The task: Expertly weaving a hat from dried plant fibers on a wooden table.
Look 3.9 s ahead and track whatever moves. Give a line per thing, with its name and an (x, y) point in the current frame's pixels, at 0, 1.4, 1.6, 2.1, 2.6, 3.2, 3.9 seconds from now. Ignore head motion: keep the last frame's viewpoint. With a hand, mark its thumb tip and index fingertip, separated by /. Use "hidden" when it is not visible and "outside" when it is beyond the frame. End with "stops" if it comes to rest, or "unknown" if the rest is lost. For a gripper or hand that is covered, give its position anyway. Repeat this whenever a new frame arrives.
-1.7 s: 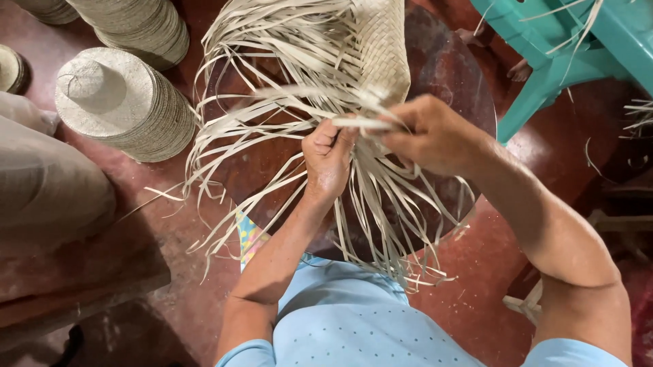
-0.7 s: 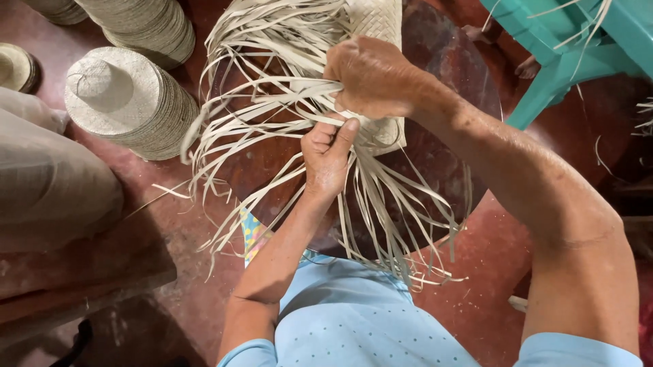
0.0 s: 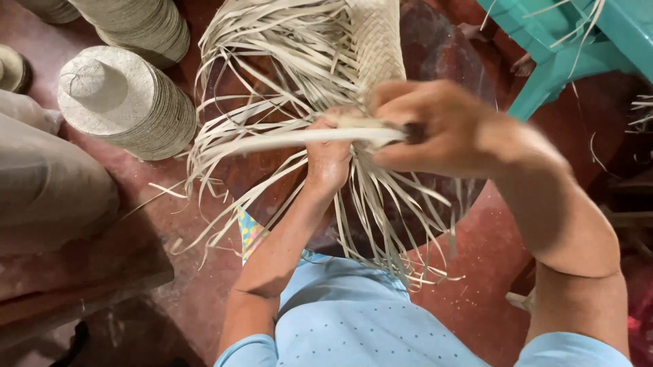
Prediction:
partly woven straw hat with loose fibers: (349, 84) (342, 80) (340, 81) (343, 79) (321, 79) (338, 75) (336, 79)
left hand: (362, 116)/(361, 121) (350, 115)/(353, 126) (352, 116)/(354, 128) (354, 118)/(365, 116) (321, 108)/(323, 111) (346, 117)/(347, 117) (346, 117)/(348, 124)
right hand: (381, 161)/(388, 151) (336, 104)/(351, 105) (343, 102)/(343, 101) (370, 130)/(378, 130) (458, 89)/(463, 101) (369, 174)/(392, 127) (367, 181)/(375, 164)

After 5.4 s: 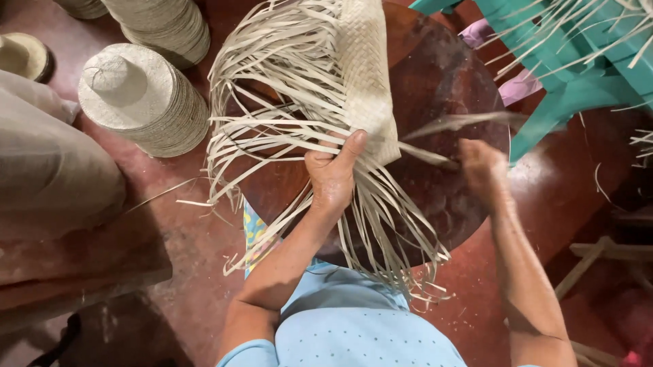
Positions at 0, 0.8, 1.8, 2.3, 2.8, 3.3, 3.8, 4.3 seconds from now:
partly woven straw hat with loose fibers: (345, 90) (335, 90) (349, 87) (351, 85) (350, 94) (352, 100) (358, 110) (360, 116)
left hand: (363, 138)/(360, 137) (355, 128)/(340, 125) (361, 129)/(362, 129) (366, 124)/(360, 118) (352, 130)/(352, 130) (339, 136)/(344, 145) (304, 221)/(304, 225) (329, 181)/(333, 180)
right hand: (461, 147)/(459, 147) (358, 118)/(358, 129) (365, 135)/(376, 126) (341, 151)/(350, 156) unknown

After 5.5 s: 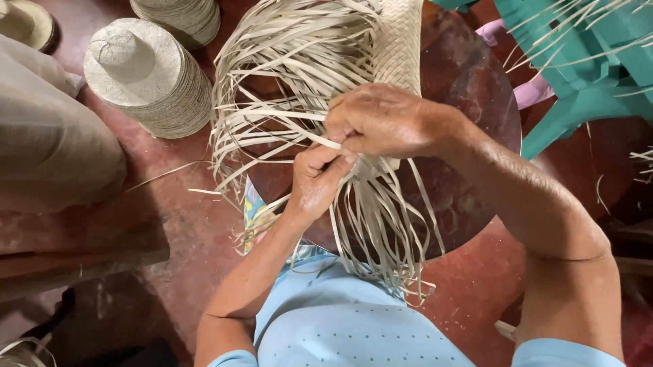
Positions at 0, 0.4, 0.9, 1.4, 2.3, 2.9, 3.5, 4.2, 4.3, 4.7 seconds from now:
partly woven straw hat with loose fibers: (363, 87) (367, 84) (370, 86) (374, 88) (380, 87) (376, 85) (376, 84) (372, 86) stops
left hand: (358, 156)/(359, 159) (356, 148)/(349, 149) (358, 144)/(362, 147) (367, 146)/(371, 140) (375, 148)/(379, 144) (372, 152)/(373, 161) (368, 142)/(374, 150) (365, 136)/(373, 147) (366, 136)/(375, 139) (370, 137)/(370, 151)
right hand: (345, 140)/(355, 143) (342, 137)/(348, 135) (358, 165)/(366, 163) (388, 164)/(385, 157) (387, 169)/(387, 165) (368, 148)/(346, 152) (381, 145)/(400, 154) (409, 153)/(415, 163) (402, 156)/(405, 166) (396, 158)/(408, 166)

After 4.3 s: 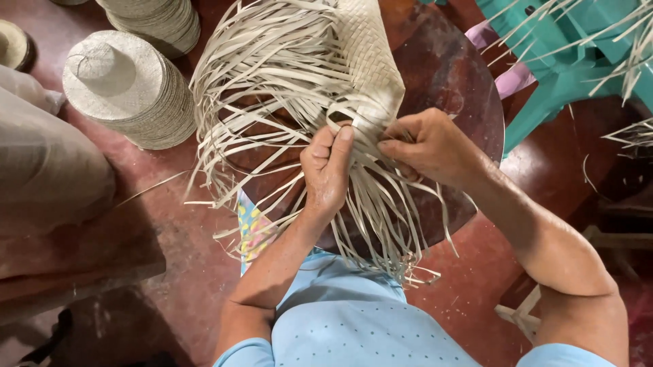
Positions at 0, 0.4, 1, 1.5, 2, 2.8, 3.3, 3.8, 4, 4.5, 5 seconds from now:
partly woven straw hat with loose fibers: (347, 82) (347, 80) (337, 80) (341, 81) (337, 79) (337, 79) (333, 78) (334, 81) (335, 80) stops
left hand: (347, 133)/(356, 135) (351, 134)/(352, 147) (351, 132)/(353, 150) (355, 134)/(357, 148) (348, 128)/(354, 127) (357, 121)/(360, 119) (356, 129)/(363, 139) (355, 131)/(353, 131) (348, 132)/(351, 142) (357, 126)/(363, 137) (363, 126)/(361, 140)
right hand: (383, 150)/(386, 159) (376, 153)/(389, 159) (344, 119)/(336, 122) (334, 111)/(356, 114) (364, 161)/(382, 148) (382, 142)/(401, 159) (340, 130)/(337, 129) (352, 113)/(363, 125) (345, 124)/(374, 112) (383, 139)/(398, 133) (447, 163)/(519, 86)

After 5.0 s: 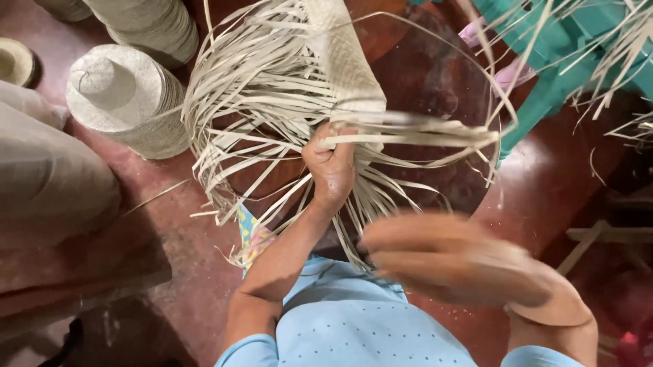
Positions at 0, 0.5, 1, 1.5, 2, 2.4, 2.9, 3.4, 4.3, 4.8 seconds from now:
partly woven straw hat with loose fibers: (329, 87) (327, 87) (314, 97) (310, 93) (297, 92) (321, 99) (329, 111) (338, 124) (304, 173) (294, 190)
left hand: (354, 130)/(352, 145) (351, 129)/(351, 132) (144, 87)/(173, 84) (340, 151)/(334, 137) (320, 132)/(313, 121) (370, 146)/(368, 143) (400, 169)/(385, 137) (396, 201)/(395, 169) (266, 243)/(270, 228) (269, 225)/(248, 177)
right hand: (435, 167)/(503, 88) (385, 179)/(389, 171) (384, 176)/(390, 176) (382, 173)/(384, 168) (466, 158)/(474, 148) (361, 59)/(359, 29) (365, 115)/(358, 68) (382, 135)/(378, 80) (385, 217)/(378, 167) (399, 228)/(393, 191)

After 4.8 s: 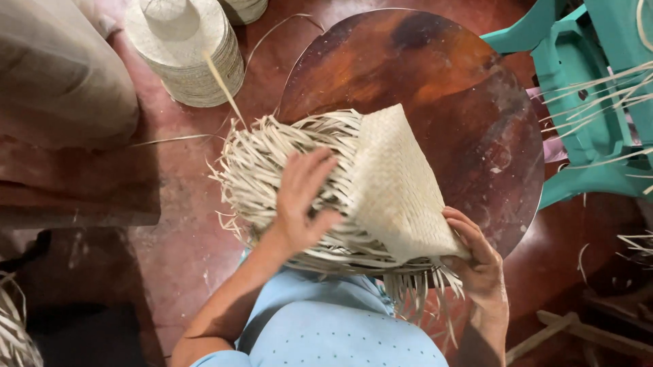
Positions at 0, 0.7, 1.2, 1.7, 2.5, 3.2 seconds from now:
partly woven straw hat with loose fibers: (362, 189) (374, 170) (376, 143) (373, 136) (383, 133) (381, 134)
left hand: (341, 214)/(336, 161) (373, 180)/(363, 133) (342, 102)/(338, 69) (367, 150)/(352, 115) (375, 154)/(388, 149) (398, 196)/(397, 169)
right hand: (442, 258)/(448, 222) (480, 211)/(469, 186) (470, 146)/(449, 138) (459, 128)/(440, 125) (476, 136)/(456, 129) (486, 136)/(468, 128)

